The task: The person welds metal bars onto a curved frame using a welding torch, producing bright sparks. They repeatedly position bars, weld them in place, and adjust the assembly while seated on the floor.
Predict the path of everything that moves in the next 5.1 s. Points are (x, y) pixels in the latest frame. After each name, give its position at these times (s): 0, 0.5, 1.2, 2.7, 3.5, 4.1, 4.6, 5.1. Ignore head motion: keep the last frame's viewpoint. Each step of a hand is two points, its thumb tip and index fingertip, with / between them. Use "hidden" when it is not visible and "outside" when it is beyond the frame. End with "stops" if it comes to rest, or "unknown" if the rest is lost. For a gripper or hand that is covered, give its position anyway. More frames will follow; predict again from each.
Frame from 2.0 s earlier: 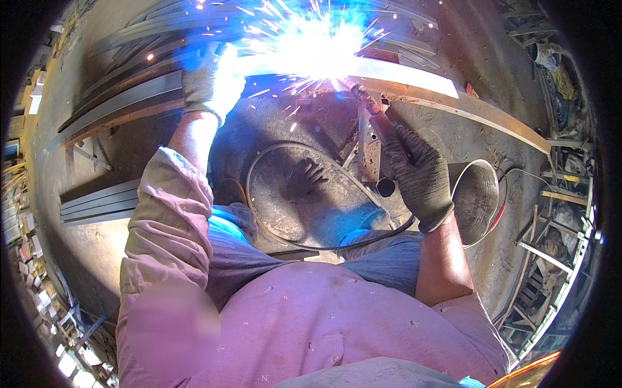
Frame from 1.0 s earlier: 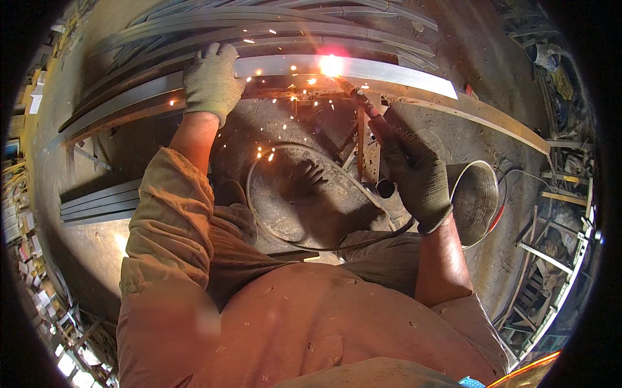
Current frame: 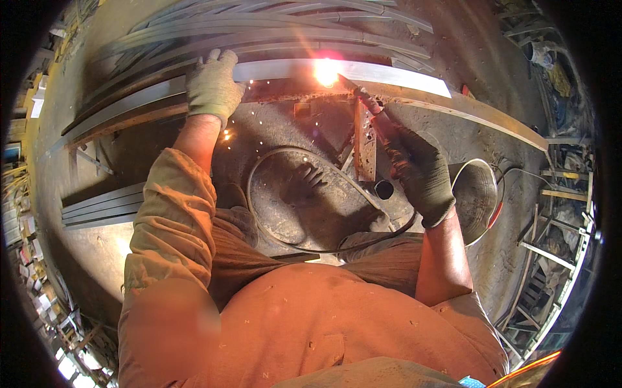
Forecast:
welding torch: (378, 114) (351, 139) (329, 136) (324, 135) stops
long galvanized square bar: (267, 70) (267, 57) (258, 45) (245, 51) (277, 39) (302, 42) outside outside
left hand: (241, 81)/(233, 61) (242, 85)/(231, 54) (171, 100)/(162, 90) (126, 88)/(138, 82) (175, 47)/(189, 43) (196, 27)/(221, 31) (147, 49)/(162, 42) (138, 64)/(149, 51)
right hand: (389, 141)/(382, 128) (367, 160)/(364, 147) (330, 156)/(327, 130) (502, 113)/(489, 119) (535, 242)/(522, 236) (542, 224)/(525, 227) (502, 62)/(492, 54) (444, 115)/(422, 95)

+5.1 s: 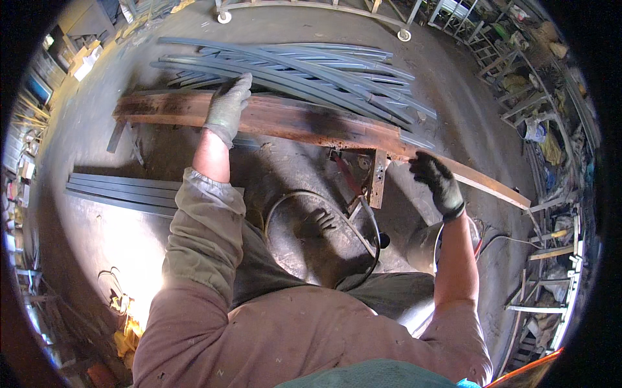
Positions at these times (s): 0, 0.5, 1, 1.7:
left hand: (244, 78)/(247, 73) (205, 125)/(209, 122) (221, 236)/(218, 231) (220, 224)/(211, 222)
right hand: (430, 162)/(417, 152) (421, 216)/(416, 215) (430, 217)/(425, 217) (428, 226)/(427, 227)

